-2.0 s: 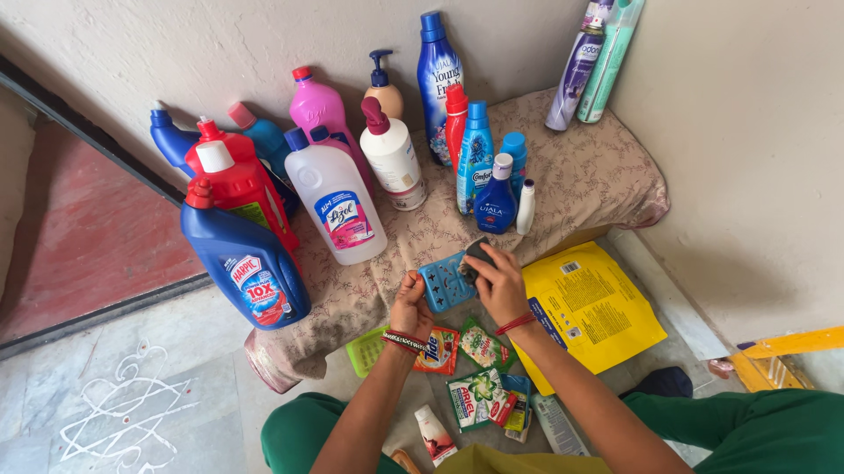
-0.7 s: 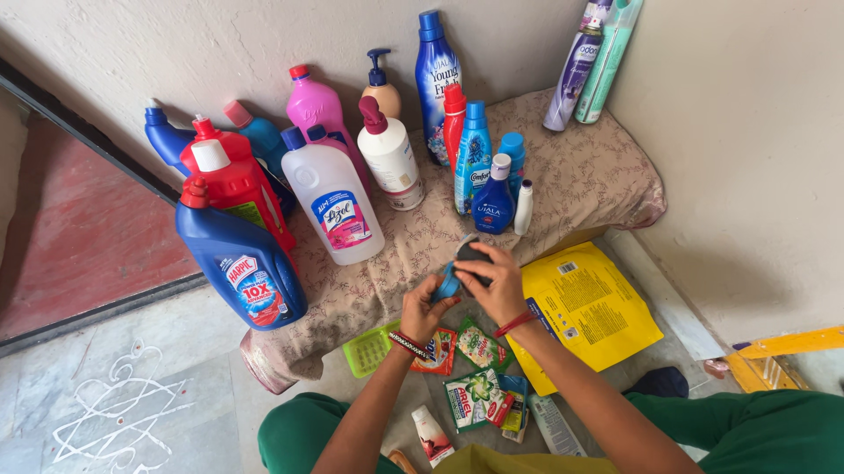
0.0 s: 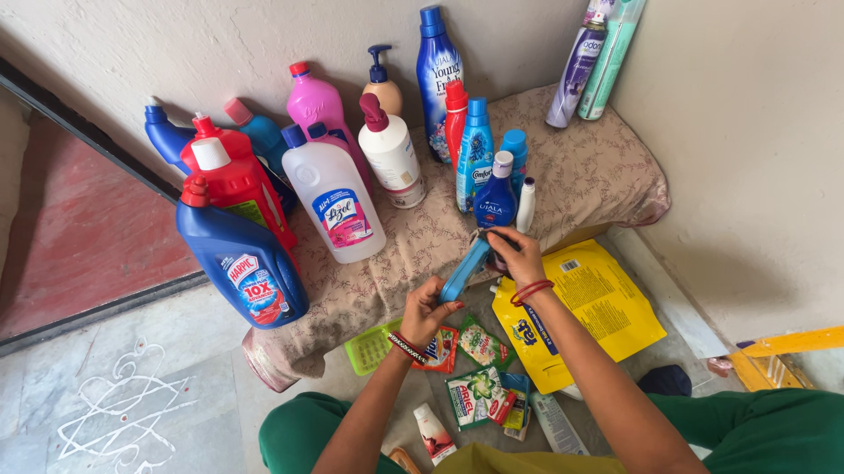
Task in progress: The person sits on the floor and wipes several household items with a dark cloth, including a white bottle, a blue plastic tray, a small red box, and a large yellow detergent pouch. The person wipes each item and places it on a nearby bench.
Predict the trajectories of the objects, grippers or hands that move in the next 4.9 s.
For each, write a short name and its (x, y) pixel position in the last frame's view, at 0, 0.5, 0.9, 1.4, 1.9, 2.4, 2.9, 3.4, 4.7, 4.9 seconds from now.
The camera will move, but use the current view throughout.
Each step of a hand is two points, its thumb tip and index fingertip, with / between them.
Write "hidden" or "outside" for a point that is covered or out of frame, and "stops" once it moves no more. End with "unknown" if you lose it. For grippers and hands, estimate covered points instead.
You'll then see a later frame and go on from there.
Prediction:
blue plastic soap tray: (466, 269) (450, 267) (456, 267) (450, 272) (446, 262) (447, 269) (451, 280) (450, 276) (431, 271) (418, 279)
dark wiping cloth: (496, 252) (494, 259) (451, 269) (461, 265) (466, 282) (466, 277) (490, 263) (458, 284) (463, 293) (457, 298)
left hand: (462, 305)/(453, 298) (433, 280)/(425, 275) (423, 273)/(426, 269) (421, 272)/(429, 269) (420, 276)/(448, 260) (437, 285)/(464, 270) (452, 309)/(422, 252) (450, 309)/(425, 254) (427, 304)/(402, 252) (414, 312)/(391, 259)
right hand: (491, 235)/(486, 233) (483, 260)/(483, 249) (452, 293)/(442, 277) (463, 278)/(456, 252) (454, 286)/(464, 258) (455, 279)/(463, 251) (480, 275)/(487, 248) (462, 299)/(454, 270) (469, 305)/(463, 269) (465, 302)/(462, 261)

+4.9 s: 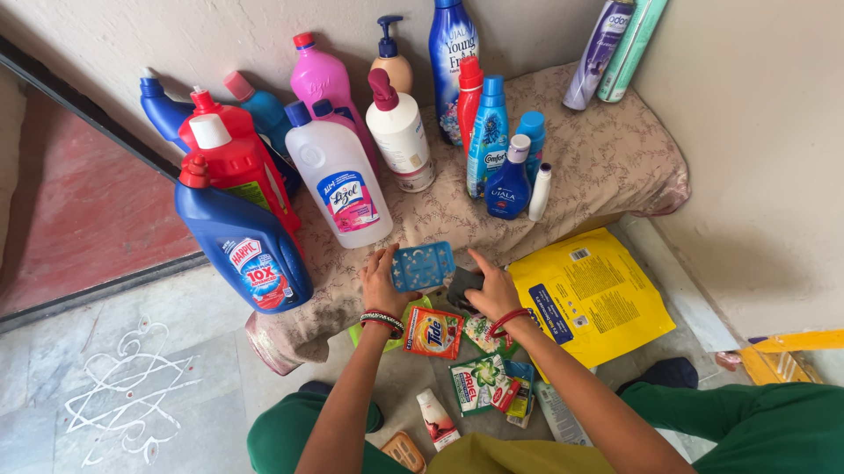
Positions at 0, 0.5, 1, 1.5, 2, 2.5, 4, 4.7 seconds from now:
blue plastic soap tray: (423, 266) (394, 271) (410, 254) (421, 243) stops
dark wiping cloth: (463, 287) (433, 306) (439, 285) (449, 277) (468, 285) (508, 333) (510, 397) (521, 310)
small red and white soap box: (506, 394) (506, 394) (506, 394) (506, 394) (506, 394) (506, 394) hidden (498, 321)
left hand: (418, 300)/(396, 245) (392, 300)/(362, 251) (410, 285)/(380, 256) (429, 285)/(397, 250) (425, 287)/(400, 261) (446, 340)/(438, 329) (498, 394)/(489, 392) (503, 322)/(501, 310)
right hand: (471, 291)/(469, 249) (440, 311)/(428, 269) (445, 289)/(440, 248) (451, 278)/(454, 241) (470, 287)/(470, 267) (505, 335)/(508, 326) (516, 394)/(505, 376) (519, 323)/(518, 306)

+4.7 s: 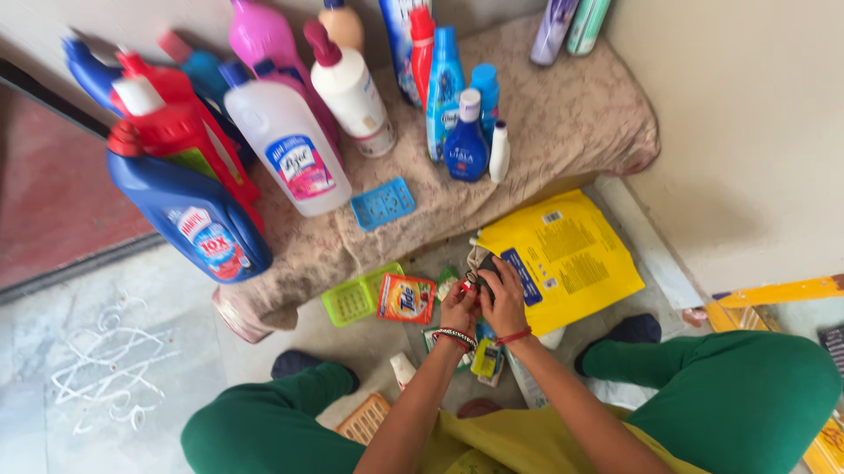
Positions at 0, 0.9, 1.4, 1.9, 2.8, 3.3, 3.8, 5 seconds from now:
dark wiping cloth: (485, 274) (483, 259) (481, 252) (471, 258) (463, 243) (466, 230) (460, 259) (446, 204)
small red and white soap box: (467, 286) (458, 284) (457, 277) (453, 278) (431, 245) (435, 224) (429, 250) (414, 190)
left hand: (473, 287)/(472, 275) (458, 294)/(456, 271) (459, 289)/(456, 267) (465, 293)/(449, 252) (436, 260)/(419, 228) (444, 250)/(423, 222) (442, 266)/(424, 235) (423, 215)/(400, 189)
right hand: (484, 287)/(482, 270) (488, 281)/(469, 256) (486, 277)/(467, 250) (478, 286)/(457, 261) (466, 267)/(450, 239) (467, 255)/(458, 217) (468, 281)/(449, 243) (455, 224)/(439, 195)

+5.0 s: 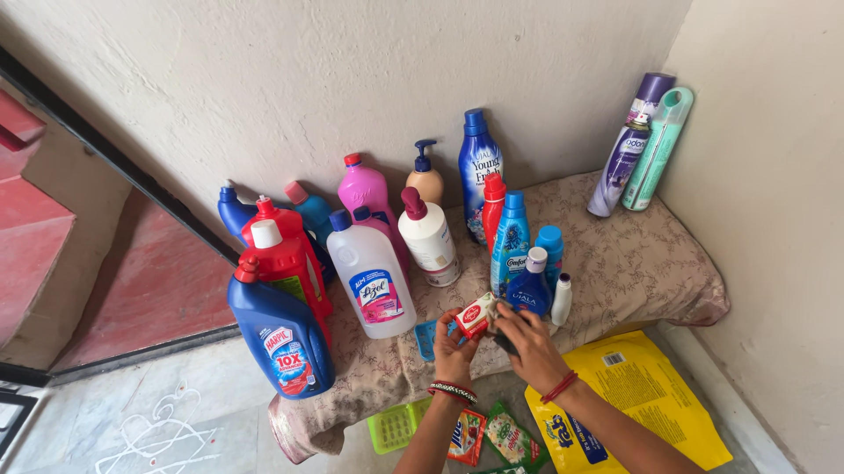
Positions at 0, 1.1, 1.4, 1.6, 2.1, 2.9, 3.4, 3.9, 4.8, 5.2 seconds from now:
small red and white soap box: (476, 316) (482, 315) (478, 318) (479, 321) (474, 324) (478, 327) (470, 335) (476, 330) (476, 342) (484, 328)
left hand: (480, 338)/(460, 311) (482, 344)/(460, 314) (481, 341)/(462, 314) (479, 345)/(466, 315) (480, 333)/(467, 316) (480, 343)/(473, 320) (477, 345)/(470, 322) (481, 343)/(474, 321) (465, 333)/(473, 327) (460, 331)/(469, 324)
right hand: (511, 350)/(498, 322) (512, 367)/(491, 342) (512, 352)/(498, 327) (509, 360)/(489, 338) (508, 352)/(491, 332) (517, 348)/(500, 333) (506, 353)/(490, 341) (511, 347)/(499, 336) (497, 353)/(472, 333) (515, 340)/(497, 310)

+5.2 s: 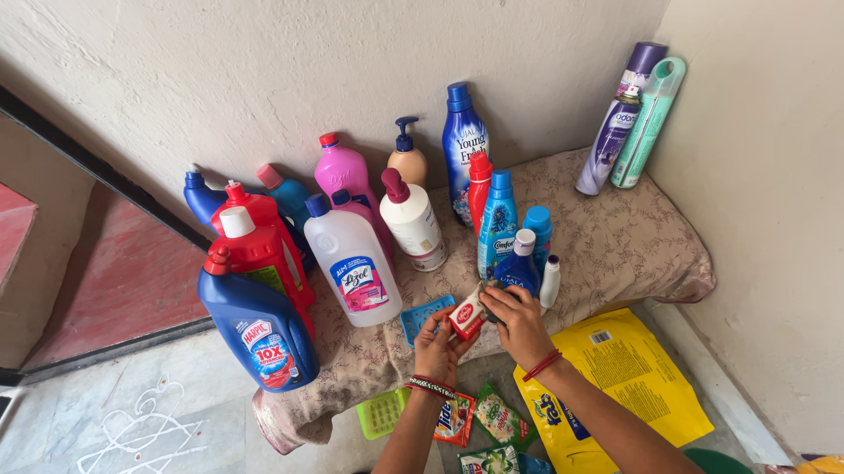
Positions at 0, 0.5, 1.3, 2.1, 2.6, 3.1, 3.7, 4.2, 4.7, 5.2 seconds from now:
dark wiping cloth: (493, 303) (474, 317) (475, 320) (485, 302) (474, 322) (485, 307) (471, 316) (487, 304) (488, 302) (477, 314)
small red and white soap box: (470, 313) (461, 308) (455, 324) (468, 330) (457, 329) (461, 328) (460, 314) (459, 317) (465, 321) (461, 330)
left hand: (445, 317)/(454, 310) (441, 317)/(445, 307) (443, 322)/(451, 320) (454, 323)/(466, 325) (444, 319)/(463, 318) (442, 317)/(461, 318) (436, 318)/(454, 314) (435, 320)/(450, 317) (440, 323)/(454, 321) (450, 325)/(459, 321)
right hand: (501, 325)/(482, 295) (478, 344)/(455, 330) (483, 342)/(458, 321) (491, 329)/(473, 300) (472, 347)/(463, 316) (485, 334)/(467, 311) (478, 345)/(459, 322) (486, 330)/(469, 312) (490, 328)/(474, 307) (480, 336)/(463, 318)

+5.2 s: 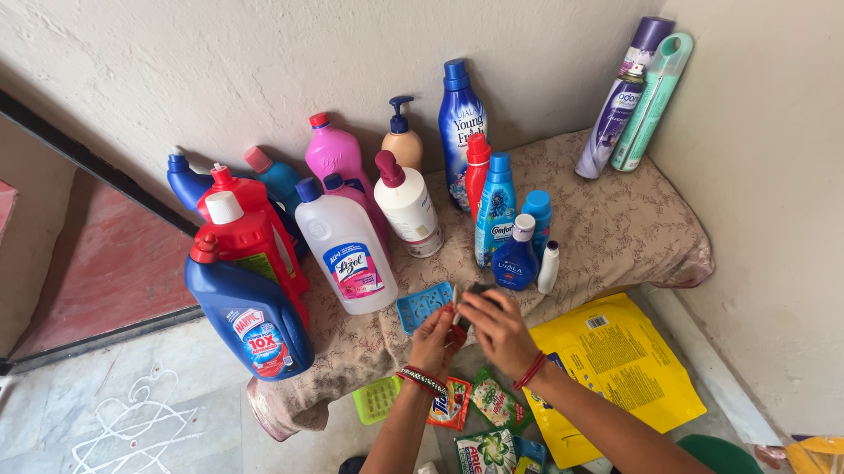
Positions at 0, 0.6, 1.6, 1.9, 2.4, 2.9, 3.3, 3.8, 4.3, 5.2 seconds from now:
dark wiping cloth: (475, 300) (479, 292) (486, 293) (473, 302) (473, 300) (472, 298) (480, 291) (495, 311) (498, 315) (477, 343)
small red and white soap box: (458, 316) (458, 309) (458, 299) (457, 297) (457, 300) (452, 316) (462, 312) (458, 303) (460, 310) (429, 303)
left hand: (447, 311)/(456, 307) (462, 329)/(454, 301) (459, 322)/(427, 290) (455, 322)/(425, 290) (454, 325)/(448, 297) (462, 331)/(457, 304) (461, 332)/(457, 303) (452, 321)/(446, 300) (450, 326)/(449, 303) (412, 311)/(403, 310)
right hand: (478, 323)/(460, 305) (483, 315)/(467, 293) (489, 315)/(472, 293) (479, 331)/(459, 313) (478, 332)/(459, 313) (477, 328)/(459, 310) (487, 315)/(471, 293) (491, 295)/(481, 285) (496, 298)/(483, 288) (468, 329)/(455, 310)

